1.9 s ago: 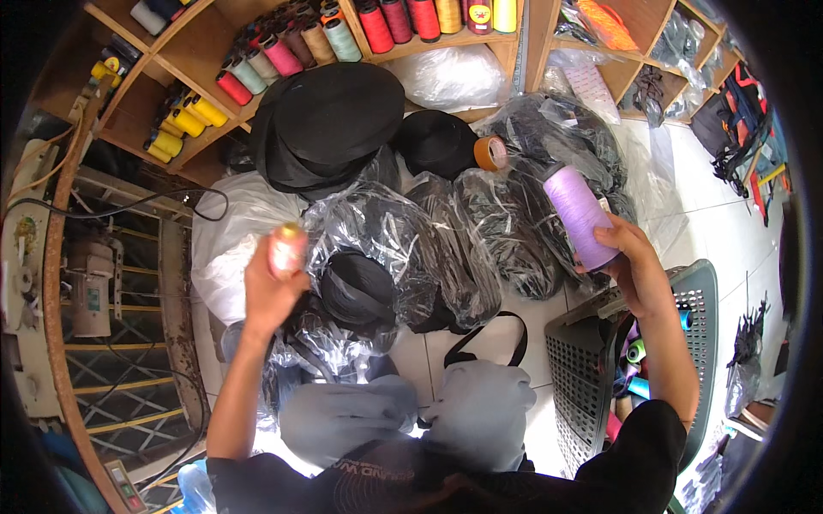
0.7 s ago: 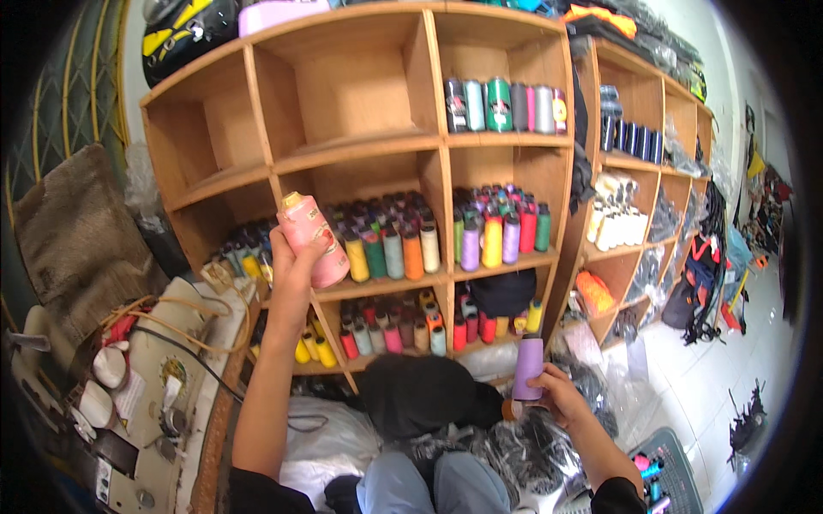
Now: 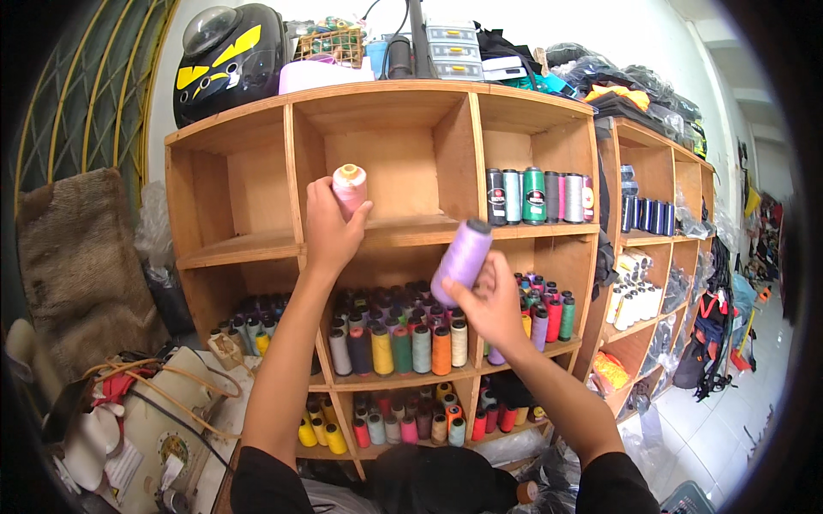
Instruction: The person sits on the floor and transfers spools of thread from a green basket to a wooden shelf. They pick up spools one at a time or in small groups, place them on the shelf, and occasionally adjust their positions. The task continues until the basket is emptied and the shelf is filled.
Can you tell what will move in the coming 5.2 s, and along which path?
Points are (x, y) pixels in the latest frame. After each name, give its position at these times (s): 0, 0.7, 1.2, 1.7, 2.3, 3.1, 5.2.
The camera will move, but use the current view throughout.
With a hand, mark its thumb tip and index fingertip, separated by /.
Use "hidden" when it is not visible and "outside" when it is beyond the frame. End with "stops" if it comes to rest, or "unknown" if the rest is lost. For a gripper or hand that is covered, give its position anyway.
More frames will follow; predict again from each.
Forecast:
lavender thread cone: (462, 263) (317, 163) (318, 163) (325, 160) (325, 160) (325, 160) hidden
light pink thread cone: (350, 190) (333, 193) (337, 197) (335, 197) (352, 203) (359, 213) hidden
left hand: (366, 204)/(337, 181) (348, 202)/(321, 186) (348, 210)/(323, 191) (348, 205)/(318, 188) (336, 212)/(312, 194) (337, 227)/(330, 214) (484, 468)/(491, 454)
right hand: (446, 282)/(467, 261) (334, 209)/(345, 210) (332, 209)/(342, 212) (342, 202)/(348, 201) (342, 191)/(354, 191) (358, 196)/(363, 198) unknown

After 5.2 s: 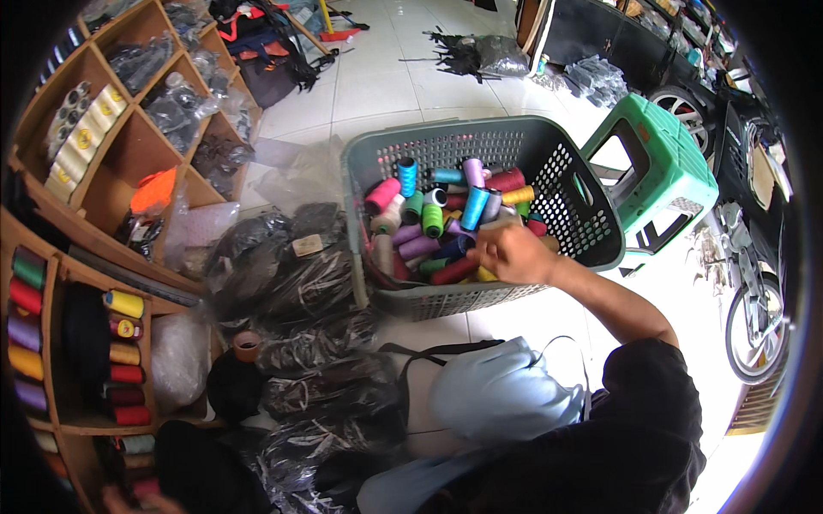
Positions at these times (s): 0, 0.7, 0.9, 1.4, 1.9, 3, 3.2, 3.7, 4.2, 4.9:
hot pink thread spool: (382, 195) (382, 195) (382, 195) (389, 208) (407, 219) (412, 198) (413, 194) (411, 189) (407, 188) (404, 185)
light blue thread spool: (475, 208) (475, 208) (475, 208) (475, 208) (475, 208) (477, 218) (476, 213) (475, 187) (471, 197) (485, 198)
left hand: (146, 474)/(123, 468) (387, 210)/(385, 184) (381, 230)/(386, 198) (382, 223)/(373, 199) (388, 227)/(394, 210) (394, 210)/(405, 188) (396, 206)/(404, 182) (395, 199)/(401, 174) (400, 203)/(398, 179) (397, 200)/(393, 177)
right hand: (476, 259)/(487, 256) (499, 218)/(487, 198) (504, 217)/(493, 199) (512, 225)/(509, 210) (504, 226)/(507, 210) (493, 219)/(477, 197) (494, 214)/(480, 199) (483, 186)/(488, 176) (480, 182)/(486, 186) (487, 189)/(494, 185)

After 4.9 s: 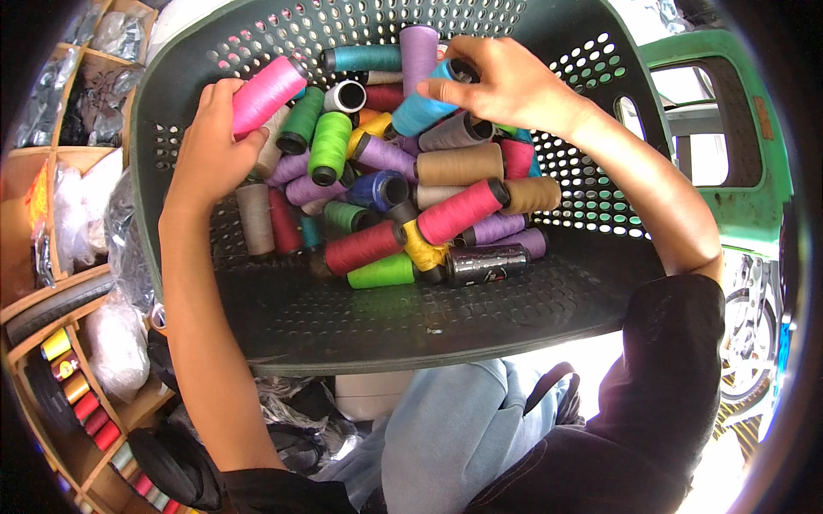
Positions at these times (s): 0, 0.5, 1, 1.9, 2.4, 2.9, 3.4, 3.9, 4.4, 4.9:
hot pink thread spool: (266, 95) (260, 95) (264, 128) (300, 127) (286, 104) (317, 202) (319, 211) (320, 219) stops
light blue thread spool: (431, 100) (442, 102) (457, 92) (475, 100) stops
dark blue wrapped thread spool: (377, 190) (377, 190) (377, 190) (366, 193) (439, 142) (471, 158) (479, 163) (489, 173) stops
left hand: (254, 126)/(244, 87) (249, 127)/(240, 85) (247, 158)/(264, 110) (307, 119)/(273, 119) (280, 126)/(262, 92) (302, 211)/(309, 174) (363, 198)/(369, 183) (370, 206)/(359, 197) (378, 200)/(365, 196) (372, 204)/(362, 194)
right hand: (427, 93)/(450, 77) (442, 104)/(468, 79) (475, 110)/(493, 65) (392, 214)/(379, 174) (460, 165)/(453, 117) (503, 168)/(472, 131) (514, 174)/(483, 139) (510, 171)/(500, 150) (521, 172)/(500, 144) (509, 168)/(492, 147)

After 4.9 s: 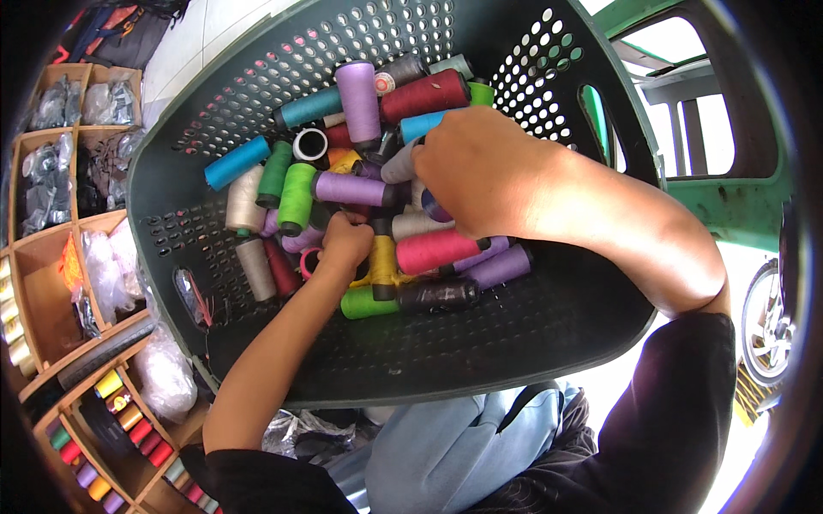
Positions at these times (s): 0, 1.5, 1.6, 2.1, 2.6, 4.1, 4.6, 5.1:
dark blue wrapped thread spool: (435, 206) (407, 218) (409, 215) (214, 274) (179, 449) (167, 511) outside hidden
black wrapped thread spool: (324, 218) (248, 271) (207, 310) (208, 475) (252, 511) outside outside hidden
left hand: (366, 230)/(358, 220) (243, 321)/(215, 286) (217, 353)/(178, 322) (231, 484)/(211, 466) outside/(252, 504) outside outside unknown
right hand: (460, 199)/(443, 177) (452, 227)/(407, 187) (448, 229)/(403, 189) (249, 318)/(180, 267) (192, 482)/(177, 457) (153, 512)/(164, 513) outside unknown

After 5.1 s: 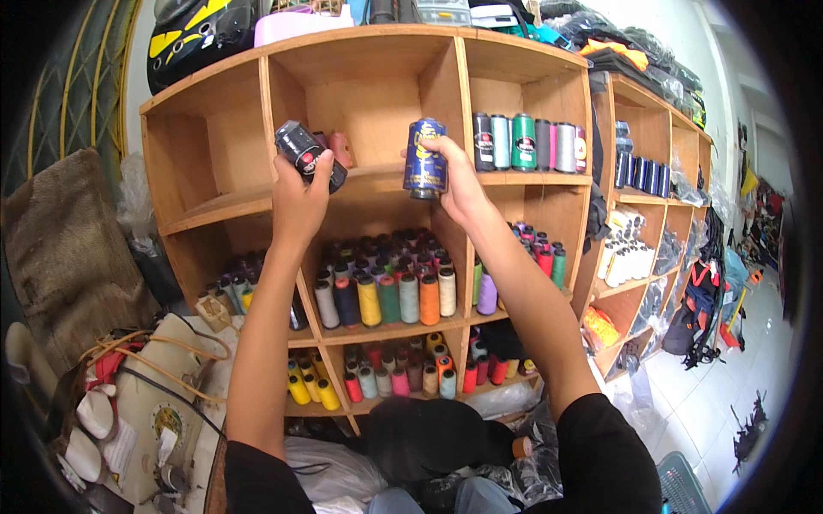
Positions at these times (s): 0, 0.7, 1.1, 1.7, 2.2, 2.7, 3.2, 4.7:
dark blue wrapped thread spool: (426, 158) (361, 129) (373, 139) (370, 149) (369, 151) (354, 154) stops
black wrapped thread spool: (310, 155) (308, 177) (309, 183) (311, 191) (310, 190) (307, 180) (340, 114) (394, 141)
left hand: (328, 157)/(303, 158) (323, 177)/(293, 160) (322, 185)/(293, 169) (322, 191)/(301, 177) (320, 190)/(301, 176) (318, 179)/(296, 162) (343, 196)/(321, 174) (335, 205)/(334, 186)
right hand: (426, 141)/(416, 142) (351, 126)/(372, 125) (365, 140)/(382, 131) (365, 148)/(379, 134) (364, 150)/(380, 138) (286, 161)/(299, 153) (337, 137)/(349, 103) (386, 140)/(394, 123)

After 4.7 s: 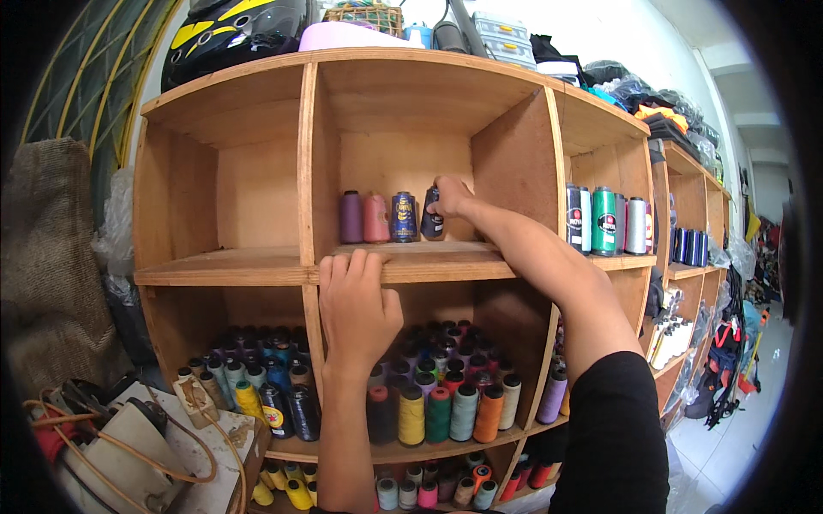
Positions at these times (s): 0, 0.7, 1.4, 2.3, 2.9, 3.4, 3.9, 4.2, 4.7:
black wrapped thread spool: (433, 213) (432, 216) (444, 226) hidden hidden hidden hidden hidden hidden

